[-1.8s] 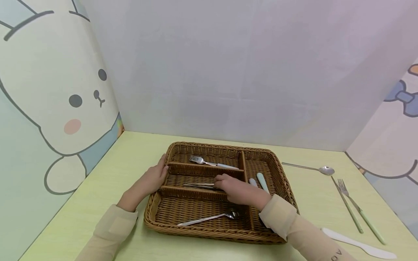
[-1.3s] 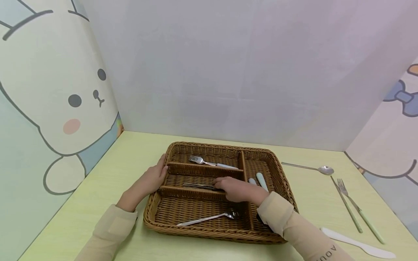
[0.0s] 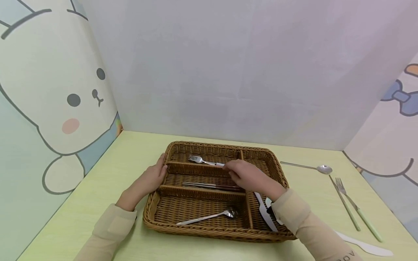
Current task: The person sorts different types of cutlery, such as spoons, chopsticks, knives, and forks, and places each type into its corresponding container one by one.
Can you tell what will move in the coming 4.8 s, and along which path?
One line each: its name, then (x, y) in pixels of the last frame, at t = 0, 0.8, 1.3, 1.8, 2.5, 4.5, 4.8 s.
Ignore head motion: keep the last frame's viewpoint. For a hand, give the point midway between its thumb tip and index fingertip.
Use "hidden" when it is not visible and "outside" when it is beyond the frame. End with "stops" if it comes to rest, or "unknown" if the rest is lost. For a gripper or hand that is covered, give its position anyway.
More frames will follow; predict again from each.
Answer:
metal chopstick with green handle: (344, 202) (344, 202) hidden hidden (342, 198) hidden (327, 188)
right hand: (227, 173) (265, 166) (295, 172) (323, 185) (345, 203) unknown

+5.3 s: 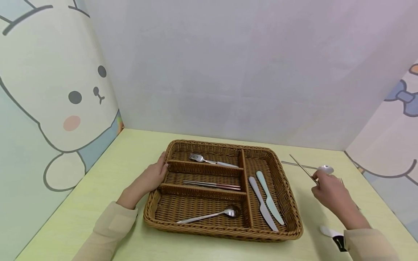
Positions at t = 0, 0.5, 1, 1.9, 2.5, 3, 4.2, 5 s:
metal chopstick with green handle: (312, 178) (294, 171) (274, 165) (228, 176) (215, 182) (213, 184) stops
right hand: (320, 186) (302, 178) (283, 172) (237, 179) (227, 185) (223, 190) (220, 191) (224, 184)

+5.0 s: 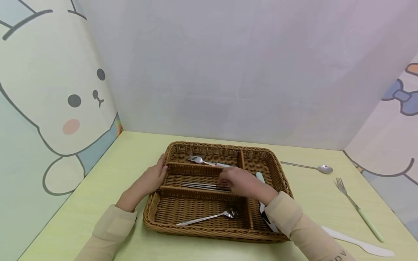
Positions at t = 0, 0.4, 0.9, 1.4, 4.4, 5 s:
fork with green handle: (357, 207) (357, 207) (357, 207) (357, 207) (348, 199) (328, 186)
right hand: (224, 185) (232, 179) (255, 172) (288, 172) (353, 202) (334, 191)

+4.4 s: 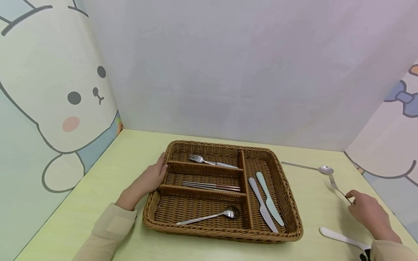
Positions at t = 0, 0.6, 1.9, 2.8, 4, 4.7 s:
fork with green handle: (349, 201) (329, 187) (265, 155) (229, 159) (213, 162) (213, 163)
right hand: (354, 204) (335, 192) (270, 160) (232, 161) (218, 167) (219, 167)

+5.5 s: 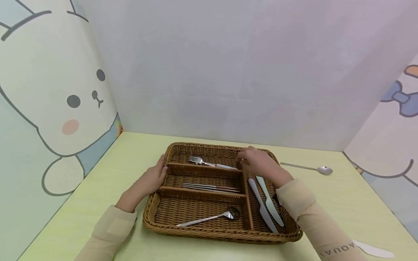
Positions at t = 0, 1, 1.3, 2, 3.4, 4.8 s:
white plastic knife: (361, 245) (361, 245) (361, 245) (361, 245) (340, 236) (316, 197)
right hand: (239, 165) (296, 187) (310, 201) (335, 230) (342, 241) (317, 198)

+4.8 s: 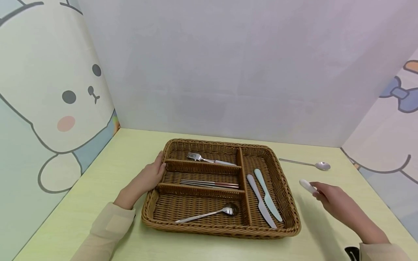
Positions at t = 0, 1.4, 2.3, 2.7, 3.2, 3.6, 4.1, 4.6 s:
white plastic knife: (316, 193) (284, 186) (269, 198) (268, 198) (266, 200) stops
right hand: (315, 194) (272, 168) (264, 189) (261, 191) (264, 190) (269, 177) (284, 164) (291, 164)

